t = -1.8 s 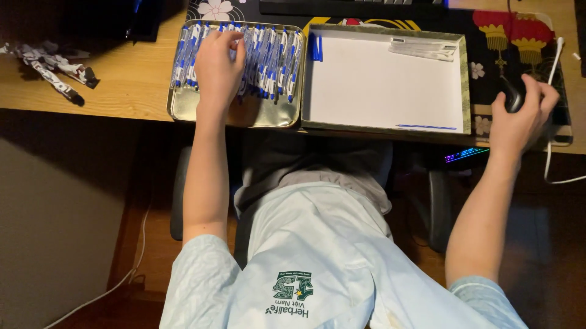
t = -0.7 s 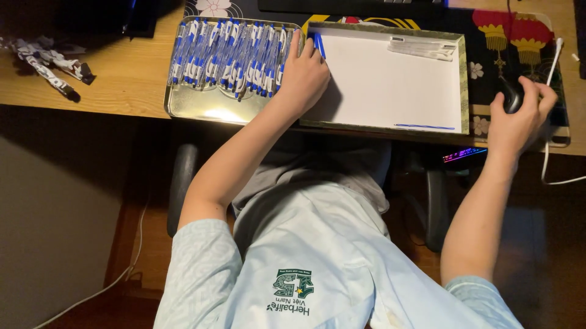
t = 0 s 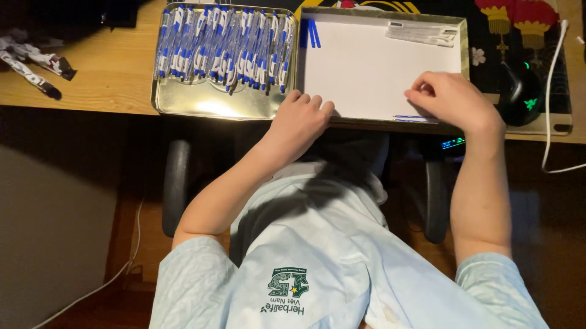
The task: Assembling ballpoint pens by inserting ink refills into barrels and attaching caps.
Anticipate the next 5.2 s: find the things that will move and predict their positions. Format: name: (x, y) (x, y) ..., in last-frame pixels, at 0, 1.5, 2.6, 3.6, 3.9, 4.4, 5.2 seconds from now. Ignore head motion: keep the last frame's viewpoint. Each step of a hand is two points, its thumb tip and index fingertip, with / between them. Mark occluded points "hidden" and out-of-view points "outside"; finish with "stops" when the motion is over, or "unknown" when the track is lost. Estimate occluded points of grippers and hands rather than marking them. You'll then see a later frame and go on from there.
clear pen barrel with white clip: hidden (378, 45) (284, 56) (300, 96) (310, 108) stops
small metal spring: hidden hidden hidden (324, 85) (333, 96) (332, 96) hidden
left hand: (320, 111)/(318, 117) (336, 123)/(325, 104) (272, 81)/(271, 70) (303, 106)/(314, 81) (313, 113)/(331, 94) stops
right hand: (408, 94)/(415, 99) (387, 65)/(376, 54) (305, 113)/(302, 100) (332, 89)/(327, 80) (341, 97)/(333, 92) (340, 97)/(334, 93) (402, 121)/(409, 117)

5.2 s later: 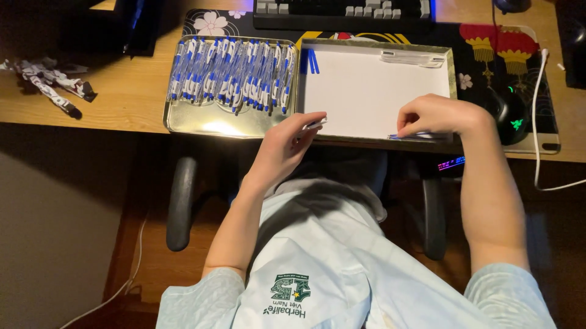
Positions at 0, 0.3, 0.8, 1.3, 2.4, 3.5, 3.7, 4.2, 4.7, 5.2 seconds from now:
clear pen barrel with white clip: (314, 124) (315, 123) (314, 124) (322, 140) (320, 140) (311, 137) (311, 137) (307, 132) (311, 137) (315, 135)
blue ink refill: (417, 135) (418, 135) (413, 118) (348, 137) (336, 137) hidden hidden hidden hidden hidden
blue pen plunger cap: (316, 61) (316, 61) (316, 61) (316, 61) (316, 61) (323, 59) (331, 63) (344, 73) (335, 134) (337, 130)
left hand: (314, 131)/(330, 115) (313, 133)/(326, 115) (313, 135)/(325, 115) (338, 144)/(341, 133) (335, 139)/(341, 124) (326, 137)/(333, 127) (326, 136)/(332, 126) (318, 129)/(322, 121) (327, 132)/(332, 127) (329, 134)/(331, 128)
right hand: (398, 139)/(405, 135) (405, 133)/(408, 137) (404, 117)/(404, 118) (365, 138)/(356, 134) (342, 131)/(337, 109) (326, 73)/(331, 79) (351, 67)/(346, 76) (344, 83)/(340, 82) (342, 134)/(336, 132) (339, 130)/(334, 125)

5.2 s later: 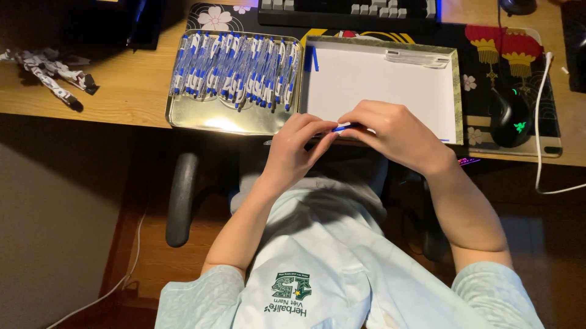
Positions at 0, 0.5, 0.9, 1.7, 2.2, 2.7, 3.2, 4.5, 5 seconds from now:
clear pen barrel with white clip: (319, 134) (315, 132) (315, 134) (332, 138) (332, 144) (334, 151) (346, 155) (304, 106) hidden
blue pen plunger cap: (342, 129) (338, 126) (337, 127) (358, 135) hidden hidden hidden (320, 94) hidden
left hand: (333, 134)/(335, 127) (332, 132)/(333, 125) (332, 132)/(335, 124) (335, 138)/(344, 129) (337, 146)/(343, 138) (348, 151)/(352, 148) (352, 159)/(360, 153) (310, 114)/(316, 97) (290, 65)/(277, 56)
right hand: (343, 130)/(338, 125) (350, 126)/(344, 124) (348, 125)/(340, 126) (338, 139)/(339, 88) (325, 151)/(333, 99) (334, 154)/(342, 108) (377, 145)/(376, 104) (395, 132)/(395, 100) (403, 117)/(394, 111)

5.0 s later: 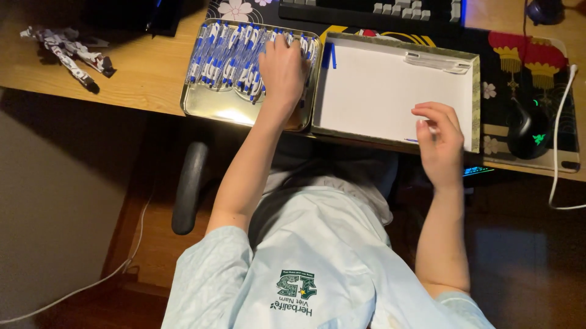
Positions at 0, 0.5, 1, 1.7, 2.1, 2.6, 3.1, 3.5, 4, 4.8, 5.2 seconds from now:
blue ink refill: (413, 141) (416, 140) (419, 139) (445, 97) (491, 107) (474, 104) (468, 106) (423, 113) (425, 124) (427, 131) (401, 158)
clear pen barrel with white clip: hidden hidden hidden hidden hidden hidden (255, 77) (362, 122) (366, 131) (345, 111) (354, 125)
blue pen plunger cap: hidden hidden hidden hidden hidden hidden hidden hidden (330, 133) (309, 110) (334, 116)
left hand: (308, 61)/(295, 50) (351, 136)/(344, 132) (361, 130)/(347, 122) (287, 75)/(286, 65) (260, 71)/(260, 61) (267, 87)/(268, 80) (250, 93)/(253, 70) (342, 126)/(351, 112) (353, 130)/(355, 114) (329, 108)/(338, 102) (355, 125)/(360, 116)
right hand: (421, 120)/(412, 113) (432, 139)/(432, 142) (431, 141)/(434, 148) (452, 104)/(447, 105) (482, 120)/(474, 123) (466, 117)/(456, 122) (461, 116)/(451, 122) (421, 123)/(411, 111) (402, 124)/(395, 125) (418, 119)/(389, 122) (372, 137)/(365, 133)

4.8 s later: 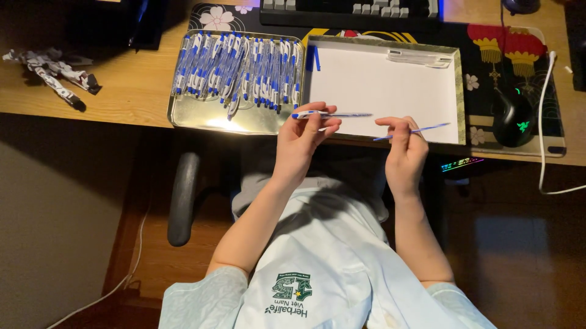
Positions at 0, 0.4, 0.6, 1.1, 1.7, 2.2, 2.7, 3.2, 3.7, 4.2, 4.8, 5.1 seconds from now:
blue ink refill: (414, 131) (389, 159) (389, 161) (391, 153) (397, 141) (409, 136) (394, 77) (322, 54) (322, 57) (342, 94) (404, 73) (412, 59)
clear pen barrel with white clip: (331, 115) (342, 129) (342, 128) (345, 131) (346, 141) (359, 148) (359, 148) (364, 158) (364, 163) (325, 127) (357, 95) (366, 73)
blue pen plunger cap: (296, 116) (321, 122) (321, 122) (326, 126) (349, 121) (373, 139) (365, 97) (350, 84) (336, 72) (322, 60) stops
blue ink refill: hidden hidden hidden hidden hidden hidden hidden hidden hidden hidden (351, 103) (353, 127)
left hand: (316, 113)/(324, 106) (343, 129)/(347, 119) (346, 129)/(349, 119) (348, 135)/(350, 120) (354, 140)/(356, 130) (362, 155)/(362, 143) (361, 157)/(364, 152) (363, 167)/(368, 159) (363, 171)/(368, 165) (315, 123)/(313, 104) (335, 133)/(341, 128) (350, 144)/(359, 140)
right hand: (404, 120)/(376, 123) (359, 140)/(352, 136) (359, 140)/(352, 137) (361, 136)/(353, 136) (386, 131)/(369, 124) (373, 135)/(370, 134) (365, 82)/(369, 83) (312, 66)/(337, 73) (324, 69)/(337, 71) (332, 102)/(325, 113) (361, 96)/(358, 86) (363, 82)/(365, 72)

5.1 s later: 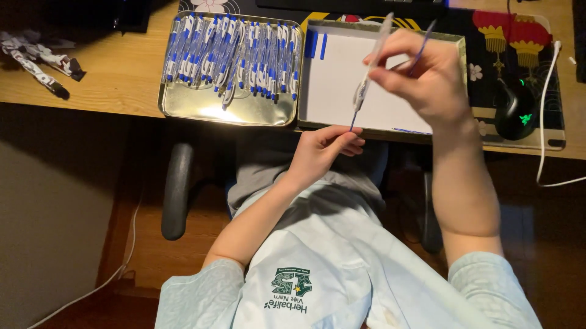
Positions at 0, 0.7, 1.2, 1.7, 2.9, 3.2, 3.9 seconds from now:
blue ink refill: (422, 48) (490, 20) (503, 22) (432, 54) (409, 43) (387, 60) (327, 96)
clear pen barrel with white clip: (373, 62) (453, 38) (460, 22) (414, 54) (414, 48) (422, 53) (422, 53)
blue ink refill: (354, 119) (352, 94) (359, 96) (358, 96) (357, 95) (354, 94) (397, 176)
small metal spring: hidden (356, 70) (365, 71) (365, 71) (364, 70) (359, 70) (322, 105)
left hand: (352, 136)/(361, 132) (349, 130)/(359, 134) (352, 135)/(361, 141) (352, 135)/(360, 141) (353, 132)/(360, 140) (350, 130)/(357, 137) (372, 182)/(375, 184)
right hand: (368, 71)/(370, 61) (450, 24)/(434, 14) (457, 15)/(456, 14) (414, 60)/(411, 55) (393, 53)/(393, 58) (362, 79)/(360, 78) (327, 113)/(329, 111)

